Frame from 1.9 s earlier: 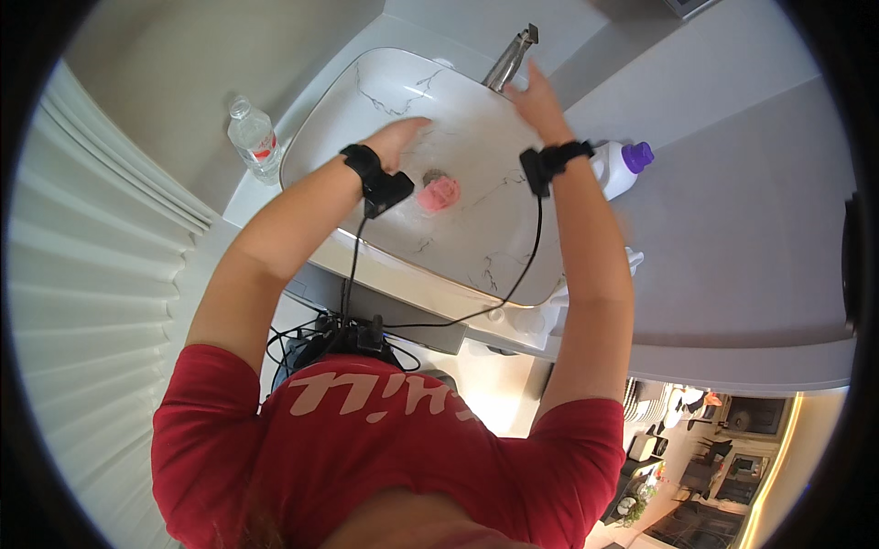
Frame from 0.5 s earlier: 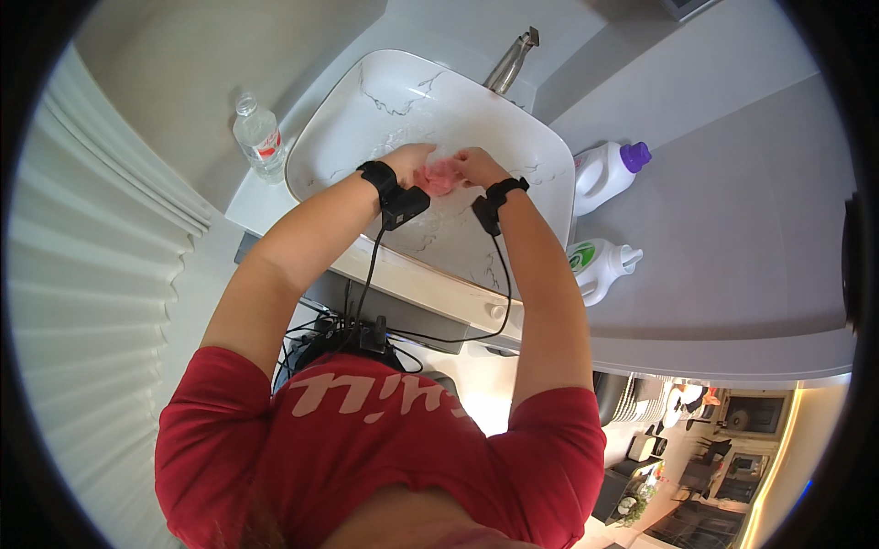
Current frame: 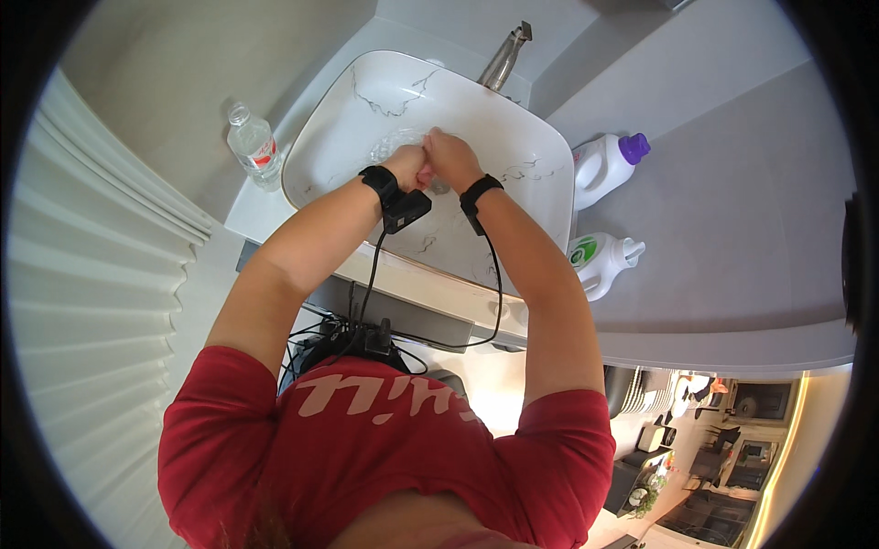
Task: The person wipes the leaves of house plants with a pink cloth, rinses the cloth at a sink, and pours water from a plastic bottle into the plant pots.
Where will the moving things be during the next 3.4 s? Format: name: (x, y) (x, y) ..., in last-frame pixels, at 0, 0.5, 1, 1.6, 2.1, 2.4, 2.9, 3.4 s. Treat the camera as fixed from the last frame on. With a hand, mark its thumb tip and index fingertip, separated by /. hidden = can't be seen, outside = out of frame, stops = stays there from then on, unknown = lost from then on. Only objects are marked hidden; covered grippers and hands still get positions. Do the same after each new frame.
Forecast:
pink cloth: (426, 174) (423, 151) (412, 163) (416, 146) (426, 159) (408, 135) hidden hidden
left hand: (427, 149)/(434, 156) (396, 131)/(403, 142) (408, 139)/(420, 143) (399, 130)/(405, 139) (437, 136)/(446, 142) (411, 133)/(418, 135) (392, 113)/(381, 125) (425, 161)/(426, 164)
right hand: (422, 139)/(432, 146) (429, 165)/(432, 152) (408, 135)/(410, 157) (425, 163)/(429, 160) (440, 149)/(442, 131) (451, 199)/(452, 178) (443, 242)/(447, 221) (491, 237)/(499, 246)

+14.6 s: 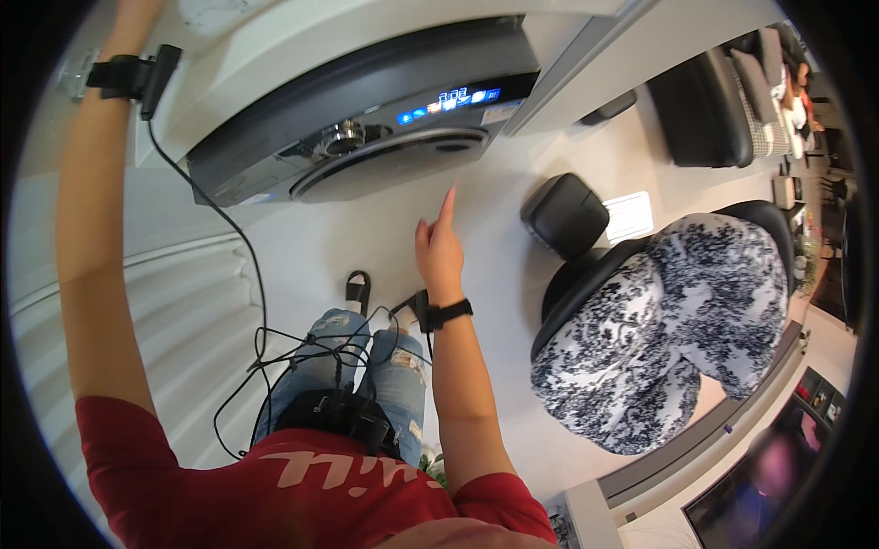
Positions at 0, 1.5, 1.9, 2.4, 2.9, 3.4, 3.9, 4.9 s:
pink cloth: hidden hidden (100, 220) (110, 228) (136, 303) outside (562, 544) outside
clear plastic bottle with red label: (80, 75) (80, 75) (80, 75) (111, 58) (109, 461) outside outside outside
right hand: (424, 225)/(459, 190) (502, 242)/(534, 193) (189, 174)/(196, 82) (148, 84)/(165, 43) (190, 340)/(216, 320) outside outside outside

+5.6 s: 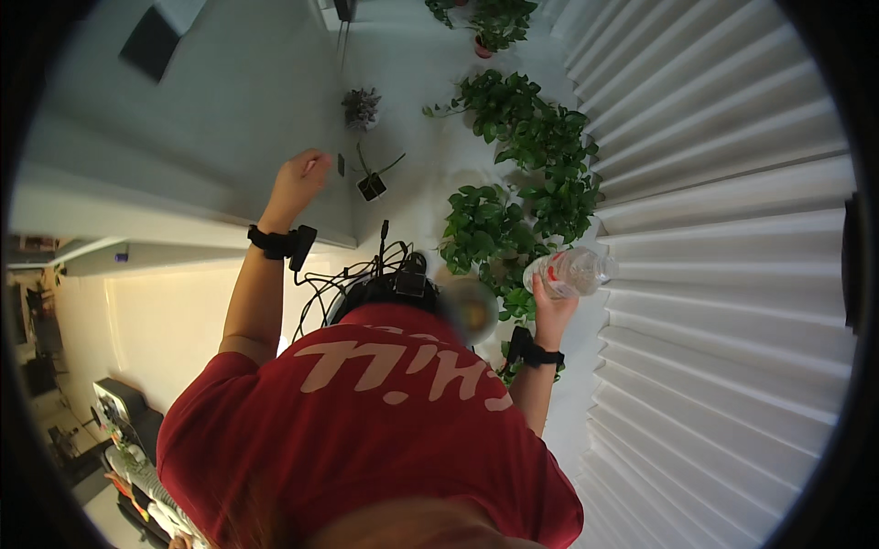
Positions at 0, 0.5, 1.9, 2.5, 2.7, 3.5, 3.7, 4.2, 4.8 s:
pink cloth: (310, 166) (374, 33) outside (482, 12) (481, 38) (453, 110) (460, 105) (479, 93) (464, 103)
clear plastic bottle with red label: (569, 273) (567, 130) outside outside (497, 25) (460, 95) (447, 106) (436, 111) (439, 119)
left hand: (328, 158)/(327, 165) (385, 31)/(386, 32) outside (482, 12)/(483, 16) (481, 37)/(481, 41) (454, 109)/(458, 119) (470, 106)/(471, 105) (478, 99)/(492, 109) (465, 109)/(475, 119)
right hand: (535, 277)/(556, 261) (531, 159)/(552, 154) (494, 6)/(517, 14) (473, 18)/(493, 26) (473, 44)/(491, 53) (456, 109)/(457, 120) (444, 112)/(443, 126) (434, 108)/(432, 121) (437, 121)/(436, 133)

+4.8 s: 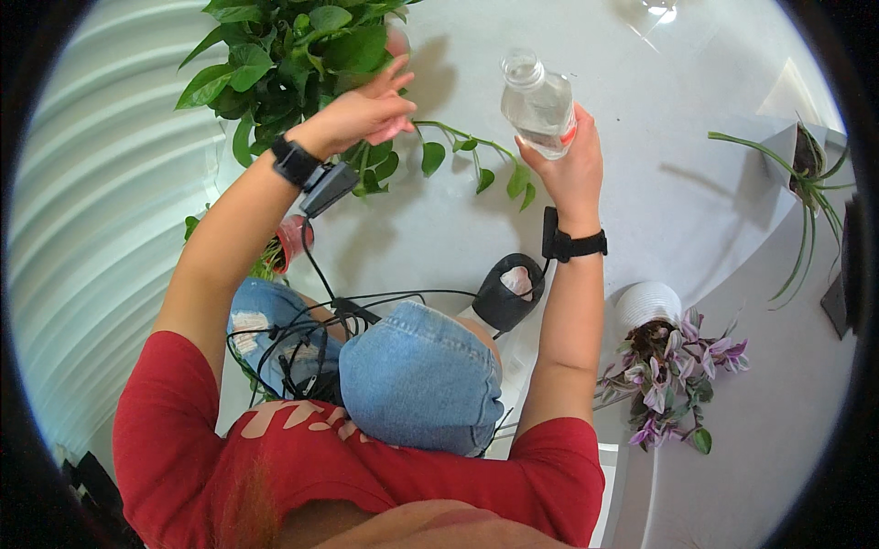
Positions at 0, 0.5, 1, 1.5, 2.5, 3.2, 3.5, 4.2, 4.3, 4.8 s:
pink cloth: (396, 126) (339, 105) (287, 137) (334, 106) hidden hidden hidden (337, 110) (324, 139) (327, 112)
clear plastic bottle with red label: (538, 106) (502, 98) (479, 97) (492, 155) (391, 98) (409, 102) (389, 90) (428, 124) (442, 148) (529, 142)
left hand: (407, 103)/(408, 63) (349, 78)/(352, 62) (308, 137)/(321, 138) (327, 111)/(338, 64) (339, 97)/(352, 55) (336, 110)/(341, 88) (346, 96)/(341, 98) (330, 114)/(336, 93) (323, 142)/(327, 128) (444, 122)/(444, 101)
right hand: (520, 143)/(561, 106) (504, 138)/(533, 99) (485, 140)/(507, 98) (469, 203)/(494, 149) (389, 161)/(410, 107) (408, 153)/(432, 112) (394, 143)/(416, 115) (423, 175)/(441, 125) (434, 197)/(452, 144) (505, 183)/(537, 139)

